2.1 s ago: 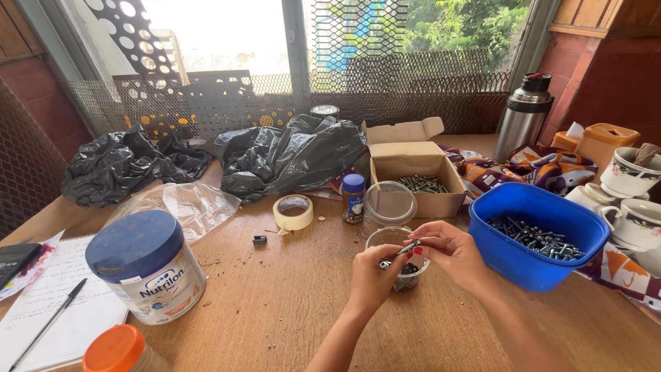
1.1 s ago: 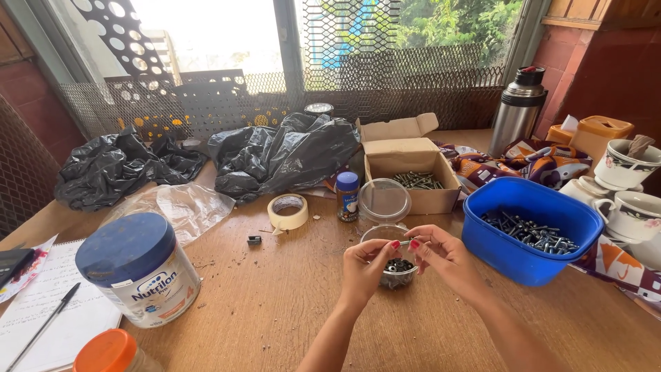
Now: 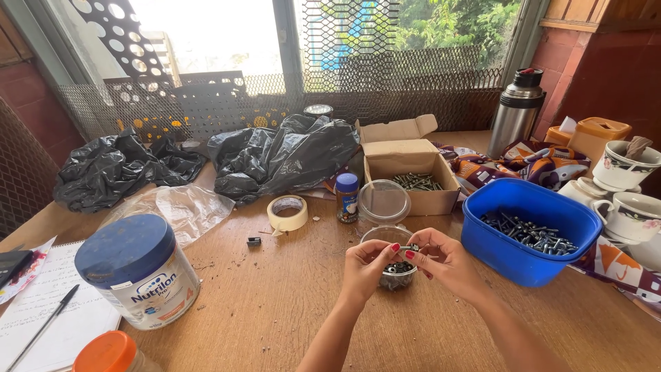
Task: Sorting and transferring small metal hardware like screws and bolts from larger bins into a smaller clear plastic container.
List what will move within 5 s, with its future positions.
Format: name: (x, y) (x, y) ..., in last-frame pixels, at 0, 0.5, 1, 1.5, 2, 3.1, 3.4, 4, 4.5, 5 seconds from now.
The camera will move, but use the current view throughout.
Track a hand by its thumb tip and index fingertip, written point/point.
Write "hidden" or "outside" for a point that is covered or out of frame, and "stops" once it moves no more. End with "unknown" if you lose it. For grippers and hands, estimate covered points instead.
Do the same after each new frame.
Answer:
right hand: (408, 255)/(408, 246) (414, 240)/(416, 271) (410, 253)/(408, 245) (414, 238)/(421, 274) (410, 252)/(407, 247) (413, 243)/(413, 264) (414, 241)/(416, 271) (408, 253)/(405, 249) (410, 245)/(404, 253) (409, 248)/(408, 260)

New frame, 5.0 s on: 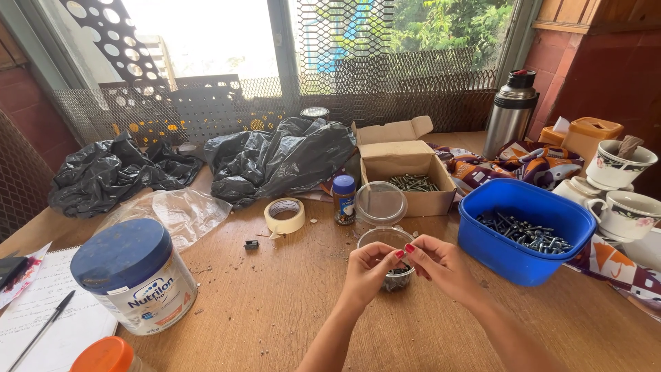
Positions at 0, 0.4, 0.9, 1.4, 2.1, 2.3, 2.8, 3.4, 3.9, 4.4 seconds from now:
right hand: (406, 249)/(406, 261) (404, 252)/(402, 250) (409, 245)/(415, 271) (411, 245)/(408, 265) (408, 246)/(412, 266) (408, 252)/(404, 257) (411, 246)/(419, 269) (412, 241)/(407, 265) (408, 249)/(409, 263) (412, 242)/(421, 274)

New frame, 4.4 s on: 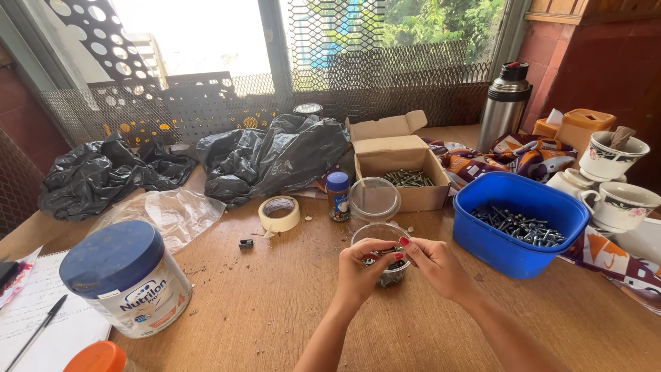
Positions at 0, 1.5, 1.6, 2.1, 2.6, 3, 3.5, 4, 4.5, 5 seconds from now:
right hand: (405, 239)/(415, 270) (404, 237)/(416, 270) (403, 239)/(414, 268) (402, 248)/(397, 255) (412, 235)/(422, 261) (404, 243)/(401, 253) (408, 237)/(410, 265) (406, 252)/(401, 241) (428, 223)/(418, 209) (410, 235)/(414, 270)

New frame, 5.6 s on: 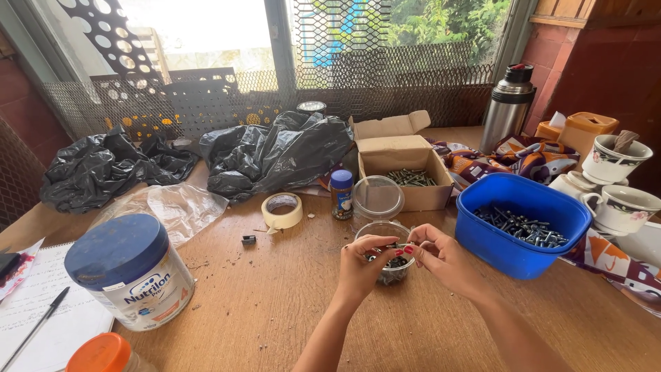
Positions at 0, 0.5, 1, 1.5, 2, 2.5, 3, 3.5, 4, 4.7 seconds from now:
silver metal bolt: (399, 247) (399, 248) (397, 246) (401, 246) (398, 249) (404, 249) (401, 246) (418, 233) (420, 226) hidden
left hand: (400, 252)/(397, 239) (403, 255)/(401, 239) (401, 253)/(396, 239) (396, 246)/(396, 239) (402, 254)/(401, 242) (403, 254)/(400, 241) (401, 249)/(398, 237) (371, 232)/(364, 223) (401, 255)/(395, 249) (390, 239)/(391, 237)
right hand: (407, 247)/(407, 246) (408, 232)/(416, 265) (410, 244)/(405, 241) (408, 248)/(402, 249) (410, 231)/(416, 265) (411, 234)/(405, 259) (405, 244)/(399, 252) (417, 236)/(414, 236) (418, 227)/(415, 236) (473, 171)/(479, 168)

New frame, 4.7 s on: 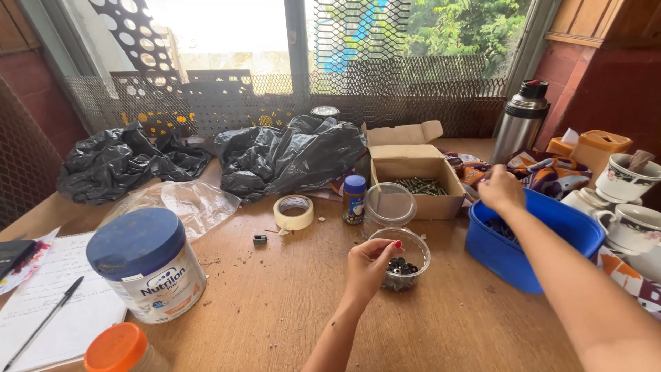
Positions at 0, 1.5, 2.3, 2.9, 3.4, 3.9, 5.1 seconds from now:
silver metal bolt: hidden hidden (401, 242) (373, 225) (409, 243) (411, 231) hidden
left hand: (401, 244)/(402, 242) (390, 236)/(395, 238) (411, 255)/(412, 251) (387, 253)/(389, 252) (394, 238)/(397, 246) (398, 240)/(396, 246) (411, 254)/(407, 258)
right hand: (483, 182)/(489, 179) (500, 243)/(493, 231) (409, 253)/(401, 256) (382, 235)/(379, 226) (412, 249)/(404, 238) (421, 237)/(421, 228) (497, 244)/(487, 240)

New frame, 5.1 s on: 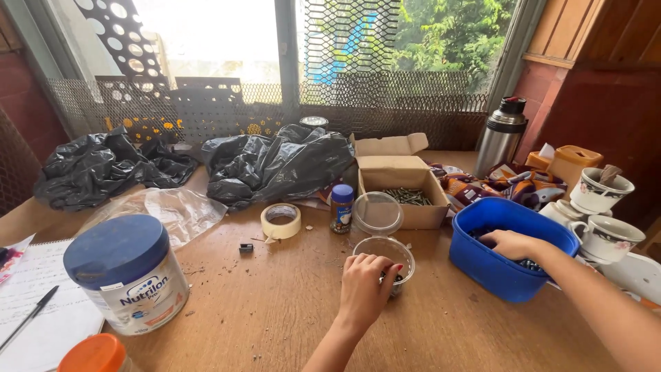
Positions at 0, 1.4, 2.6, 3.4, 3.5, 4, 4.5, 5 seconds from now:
left hand: (399, 266)/(395, 269) (400, 267)/(395, 271) (390, 255)/(390, 260) (395, 267)/(394, 271) (394, 268)/(394, 272) (397, 266)/(396, 269) (393, 260)/(393, 263) (384, 251)/(380, 247)
right hand: (482, 255)/(472, 251) (505, 262)/(507, 260) (414, 213)/(410, 213) (503, 236)/(496, 235) (493, 242)/(497, 240) (499, 243)/(507, 245) (493, 203)/(495, 201) (409, 253)/(409, 241)

